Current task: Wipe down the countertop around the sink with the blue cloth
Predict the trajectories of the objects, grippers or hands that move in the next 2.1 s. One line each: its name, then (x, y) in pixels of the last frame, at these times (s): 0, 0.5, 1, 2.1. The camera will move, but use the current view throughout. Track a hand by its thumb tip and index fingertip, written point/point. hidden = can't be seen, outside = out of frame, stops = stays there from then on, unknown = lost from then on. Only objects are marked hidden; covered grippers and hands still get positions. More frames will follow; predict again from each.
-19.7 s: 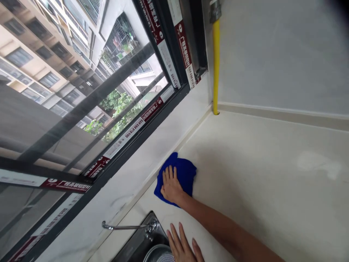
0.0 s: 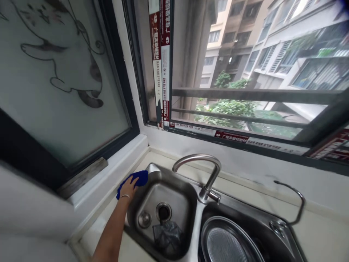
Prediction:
blue cloth: (133, 183) (108, 216) (123, 254) outside
left hand: (135, 186)/(137, 178) (113, 217)/(111, 207) (133, 259)/(126, 242) outside

